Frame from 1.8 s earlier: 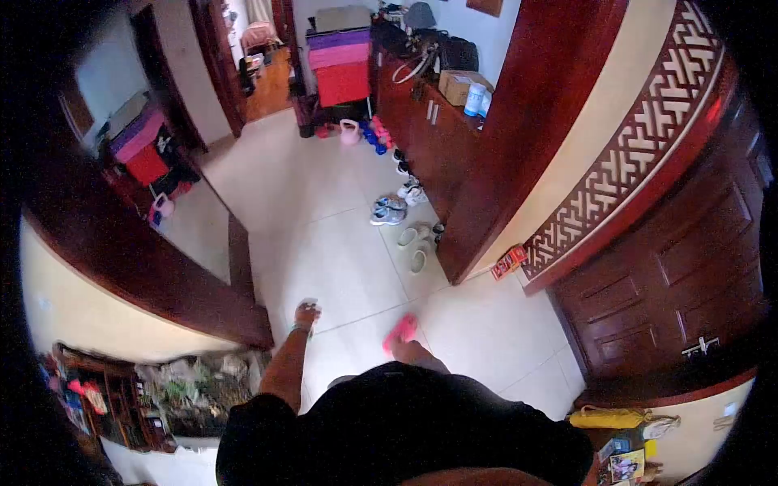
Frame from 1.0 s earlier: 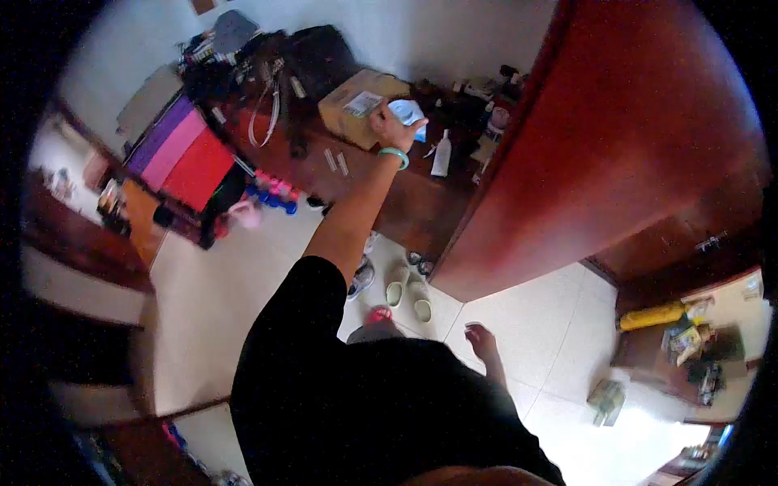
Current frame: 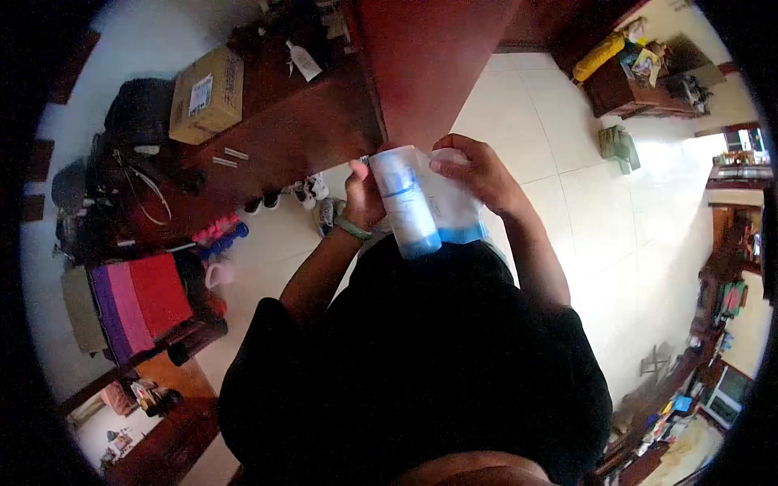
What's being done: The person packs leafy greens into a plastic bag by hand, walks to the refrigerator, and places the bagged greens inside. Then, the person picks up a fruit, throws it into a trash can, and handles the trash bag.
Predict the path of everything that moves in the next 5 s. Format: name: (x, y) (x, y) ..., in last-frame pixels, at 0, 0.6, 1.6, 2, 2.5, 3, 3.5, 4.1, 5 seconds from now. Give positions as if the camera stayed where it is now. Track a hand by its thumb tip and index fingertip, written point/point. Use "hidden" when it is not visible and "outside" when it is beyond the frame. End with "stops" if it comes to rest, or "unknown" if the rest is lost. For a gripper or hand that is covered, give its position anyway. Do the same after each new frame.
roll of white and blue plastic bags: (405, 202) (440, 196) (464, 167) (451, 156) (469, 177) (232, 74) (234, 67) (563, 64) hidden
white printed plastic bag with blue rim: (456, 204) (578, 209) (486, 204) (460, 179) (462, 213) (547, 221) (604, 218) (650, 217) (677, 189)
left hand: (351, 161)/(403, 146) (391, 171)/(439, 134) (469, 169)/(468, 131) (456, 167)/(448, 147) (471, 200)/(461, 164) (240, 62)/(214, 65) (261, 66)/(233, 78) (650, 207)/(641, 201) (683, 163)/(679, 166)
right hand: (435, 166)/(435, 153) (680, 171)/(671, 147) (476, 147)/(462, 152) (462, 137)/(452, 148) (439, 157)/(441, 167) (593, 208)/(581, 204) (622, 237)/(625, 230) (679, 221)/(670, 213) (685, 211)/(680, 203)

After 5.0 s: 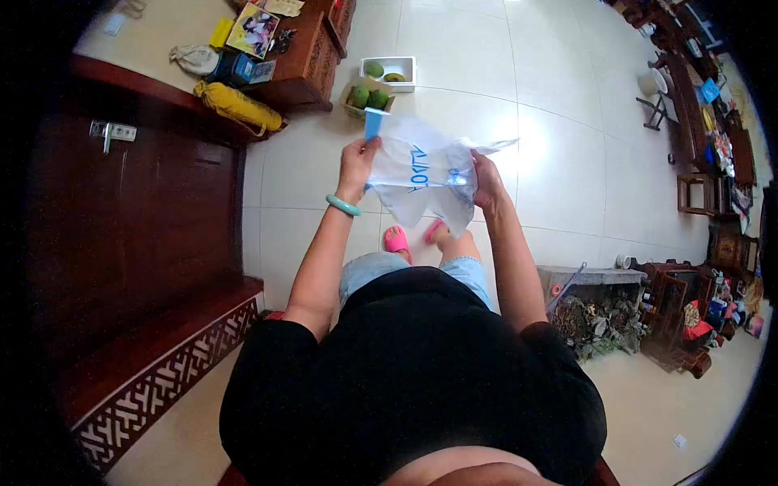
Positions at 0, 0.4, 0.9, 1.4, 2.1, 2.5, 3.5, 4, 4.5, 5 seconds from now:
white printed plastic bag with blue rim: (422, 170) (441, 107) (426, 82) (445, 10) (446, 9) (458, 8) outside (479, 40) (468, 35) (449, 19)
left hand: (378, 139)/(382, 148) (402, 67)/(395, 74) (322, 69)/(319, 84) (432, 20)/(445, 29) (398, 23)/(395, 25) (410, 2)/outside outside (450, 53)/(448, 47) (422, 57)/(420, 58) (380, 85)/(376, 89)
right hand: (469, 151)/(452, 155) (490, 112)/(487, 108) (553, 80)/(553, 81) (450, 32)/(453, 34) (497, 0)/outside (495, 3)/outside outside (520, 27)/(510, 29) (487, 8)/(478, 11) outside

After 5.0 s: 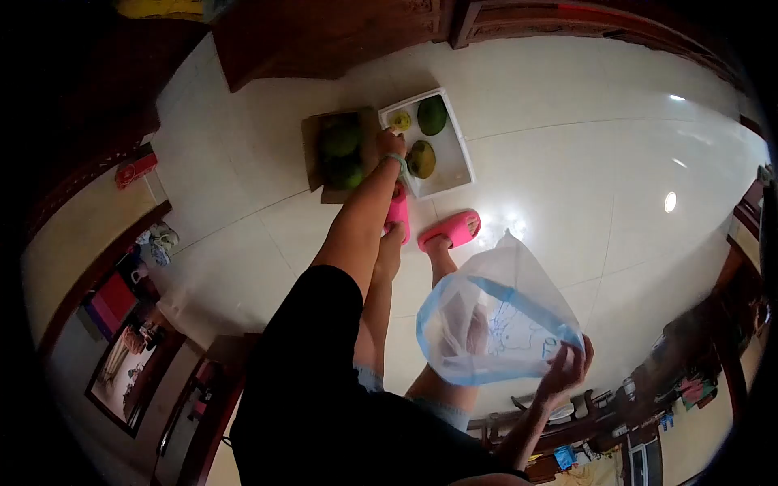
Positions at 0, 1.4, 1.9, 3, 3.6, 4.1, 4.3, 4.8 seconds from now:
white printed plastic bag with blue rim: (498, 316) outside outside (681, 438) (740, 319) hidden hidden hidden
yellow fruit with dark spots: (401, 120) (648, 417) (537, 477) (652, 381) (737, 368) hidden hidden hidden
right hand: (567, 345)/(569, 339) outside unknown

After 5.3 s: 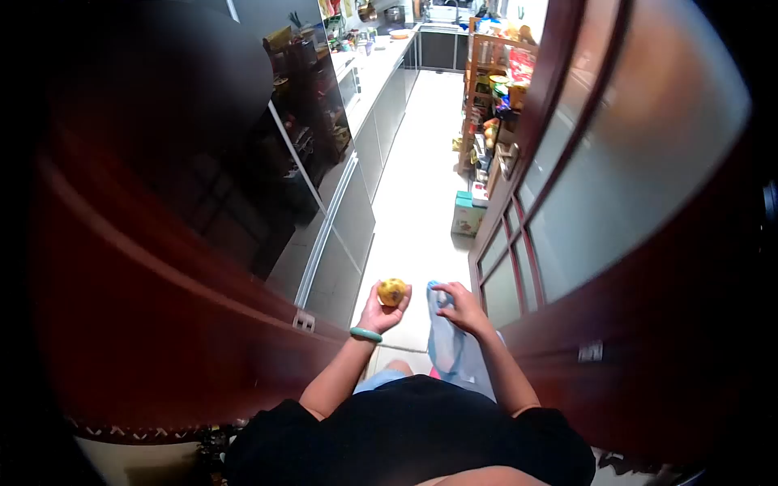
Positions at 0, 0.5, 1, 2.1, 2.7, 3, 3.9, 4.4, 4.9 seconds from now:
white printed plastic bag with blue rim: (452, 340) (411, 191) (416, 122) (435, 69) (447, 66) (452, 70) (465, 98) (458, 90) (458, 90)
yellow fruit with dark spots: (391, 292) (371, 139) (393, 100) (434, 58) (450, 67) (457, 76) (469, 90) stops
left hand: (376, 284)/(397, 287) (358, 130)/(377, 128) (388, 88)/(392, 94) (434, 51)/(433, 55) (451, 62)/(448, 64) (458, 71)/(456, 72) (467, 88)/(469, 86) (468, 87)/(469, 88) (459, 91)/(459, 93)
right hand: (435, 319)/(431, 294) (407, 155)/(406, 143) (417, 96)/(415, 92) (438, 56)/(439, 57) (449, 54)/(452, 55) (455, 58)/(459, 60) (461, 86)/(463, 88) (460, 79)/(460, 80) (471, 102)/(472, 105)

